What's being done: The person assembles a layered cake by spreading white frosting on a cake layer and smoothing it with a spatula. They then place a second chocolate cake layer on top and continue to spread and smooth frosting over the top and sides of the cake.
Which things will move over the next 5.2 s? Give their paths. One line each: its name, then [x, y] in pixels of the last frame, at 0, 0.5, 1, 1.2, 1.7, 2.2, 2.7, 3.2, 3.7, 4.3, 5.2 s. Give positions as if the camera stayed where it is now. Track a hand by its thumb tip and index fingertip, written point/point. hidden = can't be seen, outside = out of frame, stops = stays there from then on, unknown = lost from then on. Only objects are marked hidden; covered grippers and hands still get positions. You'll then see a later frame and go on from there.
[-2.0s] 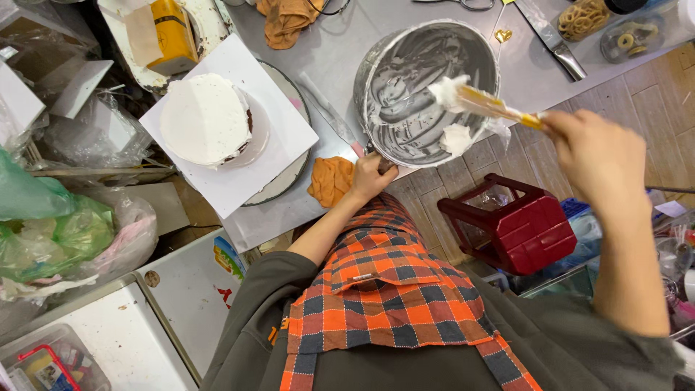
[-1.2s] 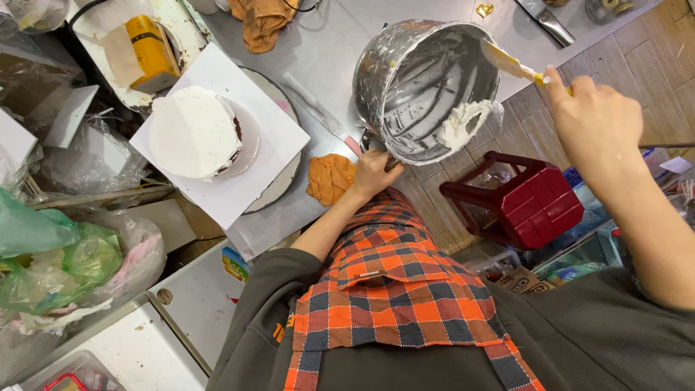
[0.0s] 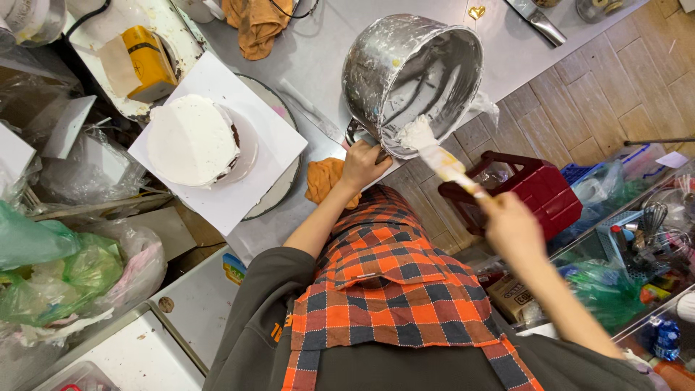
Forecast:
steel mixing bowl: [413, 85] [419, 83] [412, 76] [404, 62] [394, 61] [409, 72] [397, 66] [384, 56] [382, 54] [381, 54] [376, 54]
yellow-handled spatula: [460, 178] [460, 95] [463, 85] [449, 115] [494, 97] [414, 90] [392, 85] [395, 48] [387, 57] [367, 66] [365, 54]
left hand: [390, 156]/[379, 155] [392, 156]/[382, 151] [384, 146]/[375, 147] [376, 133]/[368, 133] [371, 133]/[362, 135] [378, 143]/[368, 142] [362, 137]/[351, 136] [349, 124]/[338, 128] [347, 124]/[337, 128] [350, 127]/[339, 131] [350, 127]/[343, 131]
right hand: [493, 210]/[481, 193] [485, 113]/[487, 111] [489, 118]/[485, 114] [481, 150]/[472, 132] [537, 127]/[523, 114] [434, 72]/[438, 66] [403, 81]/[407, 94] [421, 52]/[420, 52] [417, 52]/[415, 51] [396, 53]/[391, 53] [392, 41]/[389, 39]

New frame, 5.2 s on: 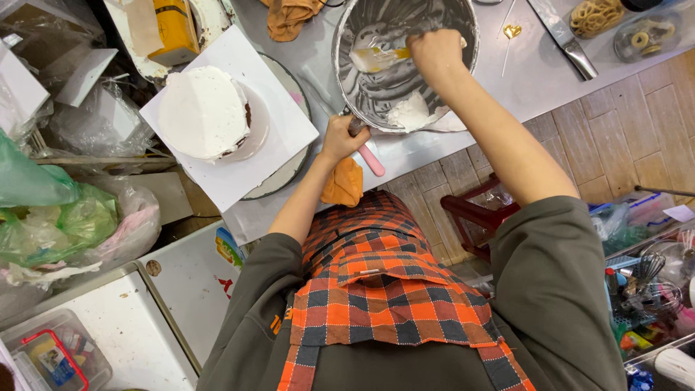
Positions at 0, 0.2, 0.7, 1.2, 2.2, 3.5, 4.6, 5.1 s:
steel mixing bowl: [405, 60] [405, 62] [401, 61] [393, 54] [396, 49] [385, 55] [425, 75] [417, 58]
yellow-handled spatula: [393, 56] [387, 64] [401, 57] [390, 46] [379, 37] outside [441, 154] [464, 112]
left hand: [366, 128]/[358, 130] [366, 130]/[357, 133] [363, 130]/[355, 133] [360, 127]/[353, 132] [372, 124]/[365, 128] [394, 131]/[393, 135] [412, 151]/[407, 148] [405, 123]/[399, 127]
right hand: [422, 49]/[420, 46] [419, 53]/[412, 51] [448, 47]/[444, 45] [432, 53]/[428, 52] [410, 45]/[414, 49] [549, 2]/outside [472, 167]/[459, 164] [486, 154]/[481, 133]

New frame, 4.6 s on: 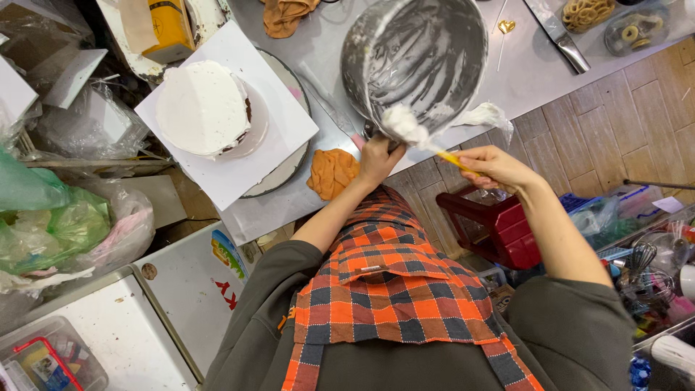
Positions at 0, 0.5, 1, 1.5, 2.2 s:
steel mixing bowl: [415, 65] [407, 46] [405, 39] [384, 27] [389, 19]
yellow-handled spatula: [432, 148] [454, 105] [510, 124] [383, 19] [383, 19]
small orange cloth: [332, 174] [332, 174] [332, 174] [332, 174] [353, 174]
left hand: [403, 144]/[399, 141] [396, 115]/[390, 119] [387, 109]/[380, 115] [362, 83]/[358, 81] [344, 171]/[348, 159]
right hand: [464, 158]/[450, 157] [477, 146]/[471, 125] [532, 152]/[531, 143] [405, 36]/outside [443, 122]/[405, 86]

